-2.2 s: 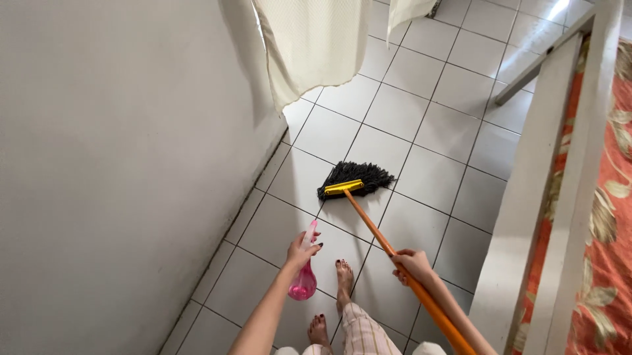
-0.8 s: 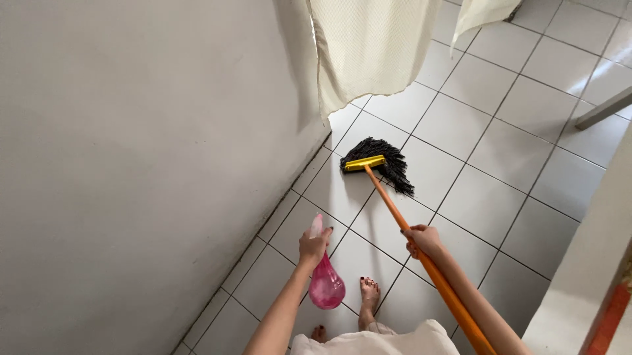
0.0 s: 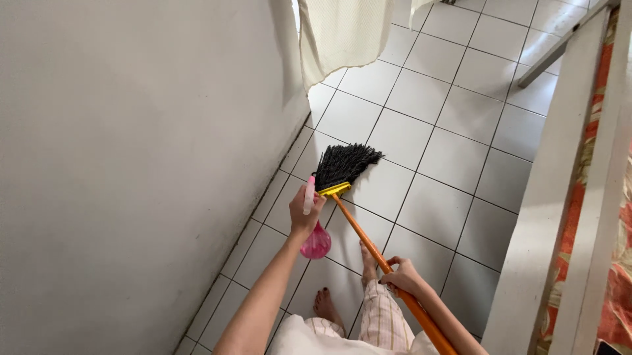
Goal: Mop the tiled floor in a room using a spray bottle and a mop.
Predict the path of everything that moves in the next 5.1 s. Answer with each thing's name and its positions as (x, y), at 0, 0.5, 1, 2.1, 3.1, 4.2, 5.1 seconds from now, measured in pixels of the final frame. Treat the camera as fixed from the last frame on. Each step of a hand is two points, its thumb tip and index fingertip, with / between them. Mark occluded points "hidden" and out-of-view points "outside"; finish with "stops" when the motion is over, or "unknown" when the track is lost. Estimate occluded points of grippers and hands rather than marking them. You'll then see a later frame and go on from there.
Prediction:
black string mop with orange handle: (355, 226) (355, 242) (347, 214) (333, 172) (282, 259) (333, 219) (276, 303)
pink spray bottle: (314, 230) (307, 261) (306, 240) (286, 198) (238, 257) (252, 230) (212, 279)
left hand: (321, 197)/(315, 198) (319, 222)/(311, 223) (307, 200)/(302, 204) (288, 159)/(285, 170) (256, 221)/(253, 221) (270, 201)/(267, 200) (258, 268)/(255, 263)
right hand: (383, 282)/(386, 266) (381, 298)/(385, 282) (371, 259)/(375, 246) (340, 203)/(347, 195) (283, 315)/(296, 301) (330, 244)/(342, 237) (239, 353)/(260, 346)

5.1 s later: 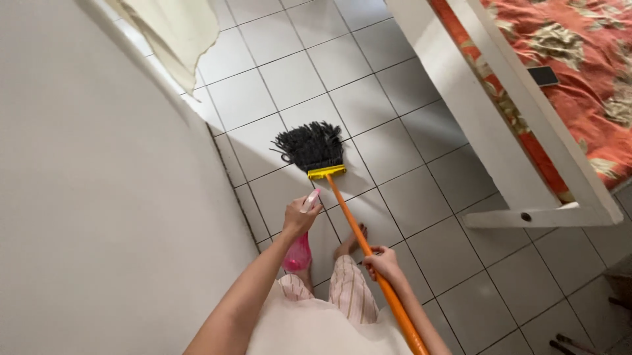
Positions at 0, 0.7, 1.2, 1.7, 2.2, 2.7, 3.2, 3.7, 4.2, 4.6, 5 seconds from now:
black string mop with orange handle: (350, 217) (386, 170) (444, 161) (412, 195) (321, 224) (358, 216) (413, 181) (440, 126) (452, 104) (441, 128) (412, 164)
pink spray bottle: (299, 245) (350, 200) (377, 182) (350, 209) (295, 230) (313, 231) (350, 201) (396, 158) (397, 145) (390, 148) (365, 159)
left hand: (320, 203)/(313, 205) (363, 164)/(354, 167) (389, 150)/(377, 151) (367, 179)/(356, 179) (307, 192)/(298, 194) (342, 204)/(332, 199) (374, 172)/(362, 170) (417, 127)/(411, 130) (417, 119)/(407, 123) (409, 116)/(398, 122) (400, 132)/(394, 133)
right hand: (364, 262)/(369, 250) (398, 194)/(399, 182) (457, 188)/(457, 185) (414, 231)/(416, 231) (333, 257)/(336, 246) (373, 257)/(376, 247) (420, 215)/(420, 216) (446, 150)/(448, 152) (455, 125)/(458, 128) (439, 153)/(443, 156) (406, 184)/(407, 189)

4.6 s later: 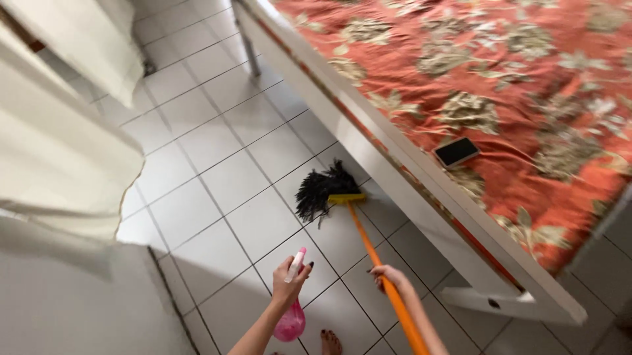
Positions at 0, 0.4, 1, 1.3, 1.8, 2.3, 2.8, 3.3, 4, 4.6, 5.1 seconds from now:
black string mop with orange handle: (366, 241) (341, 293) (301, 350) (315, 334) (341, 296) (361, 346) (333, 317) (383, 281) (368, 339) (407, 300) (386, 337)
pink spray bottle: (291, 310) (265, 330) outside outside outside outside (285, 333) (288, 328) outside (330, 334) (317, 342)
left hand: (308, 262)/(299, 271) (299, 287)/(297, 284) (288, 326)/(287, 322) (286, 330)/(286, 317) (286, 322)/(275, 326) (298, 348)/(298, 335) (322, 302)/(315, 302) (326, 300)/(314, 304) (343, 344)/(330, 345) (372, 315)/(357, 316) (359, 328)/(349, 324)
right hand: (370, 271)/(375, 274) (340, 320)/(342, 327) outside (308, 354)/outside (335, 309)/(338, 317) outside outside (376, 294)/(377, 300) outside (399, 322)/(395, 323) outside

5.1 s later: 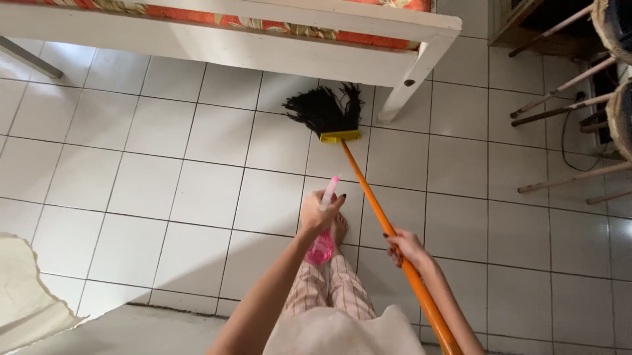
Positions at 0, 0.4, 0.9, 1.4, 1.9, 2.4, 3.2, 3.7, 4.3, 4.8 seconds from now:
black string mop with orange handle: (368, 192) (371, 201) (391, 190) (374, 221) (371, 162) (361, 205) (342, 172) (333, 186) (313, 206) (293, 159)
pink spray bottle: (321, 240) (322, 244) (326, 253) (321, 256) (311, 254) (308, 262) (300, 268) (273, 261) (269, 274) (262, 295)
left hand: (343, 201)/(334, 206) (347, 199)/(338, 204) (349, 203)/(330, 203) (336, 221)/(326, 215) (320, 224)/(313, 212) (318, 228)/(311, 217) (312, 233)/(308, 223) (281, 231)/(275, 218) (274, 246)/(270, 233) (268, 266)/(262, 253)
right hand: (389, 238)/(382, 229) (393, 242)/(388, 235) (410, 217)/(413, 227) (394, 276)/(394, 270) (376, 174)/(379, 181) (384, 247)/(386, 250) (350, 196)/(355, 196) (355, 225)/(354, 216) (350, 261)/(348, 237) (294, 179)/(298, 176)

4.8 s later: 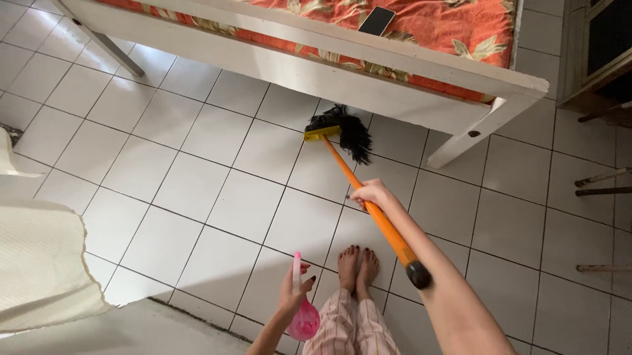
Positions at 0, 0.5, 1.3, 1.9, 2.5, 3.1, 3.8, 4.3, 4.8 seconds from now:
black string mop with orange handle: (353, 178) (350, 223) (315, 231) (346, 260) (379, 249) (400, 252) (402, 274) (361, 235) (369, 244)
pink spray bottle: (302, 310) (298, 300) (289, 314) (286, 314) (309, 310) (331, 303) (346, 318) (317, 337) outside
left hand: (313, 280)/(307, 266) (306, 268)/(302, 256) (298, 280)/(293, 267) (297, 282)/(292, 268) (325, 280)/(319, 266) (345, 271)/(339, 256) (358, 284)/(350, 268) (321, 300)/(310, 284) (333, 324)/(317, 311)
right hand: (351, 198)/(354, 195) (382, 284)/(377, 261) (330, 266)/(330, 258) (402, 343)/(389, 319) (412, 308)/(406, 301) (438, 324)/(427, 303) (448, 347)/(434, 312) (388, 276)/(380, 261) (427, 289)/(411, 265)

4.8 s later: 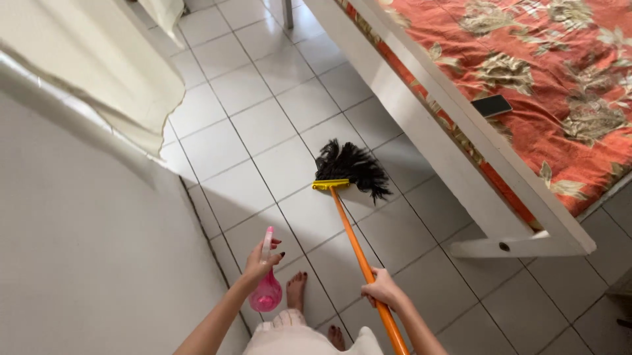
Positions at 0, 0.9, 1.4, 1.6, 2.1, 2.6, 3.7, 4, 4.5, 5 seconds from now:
black string mop with orange handle: (349, 230) (322, 324) (281, 284) (279, 271) (284, 319) (282, 301) (269, 324) (249, 294) (281, 323) outside
pink spray bottle: (266, 282) outside outside outside outside outside outside outside outside outside
left hand: (282, 256)/(278, 241) (273, 329)/(271, 308) (256, 331)/(251, 311) (256, 328)/(249, 311) (246, 336)/(241, 318) (240, 332)/(236, 315) (249, 341)/(244, 324) (249, 337)/(243, 321) outside outside
right hand: (364, 289)/(366, 269) outside (284, 317)/(288, 311) (288, 317)/(291, 304) outside outside/(321, 325) outside (259, 318)/(267, 313) outside/(314, 344) outside

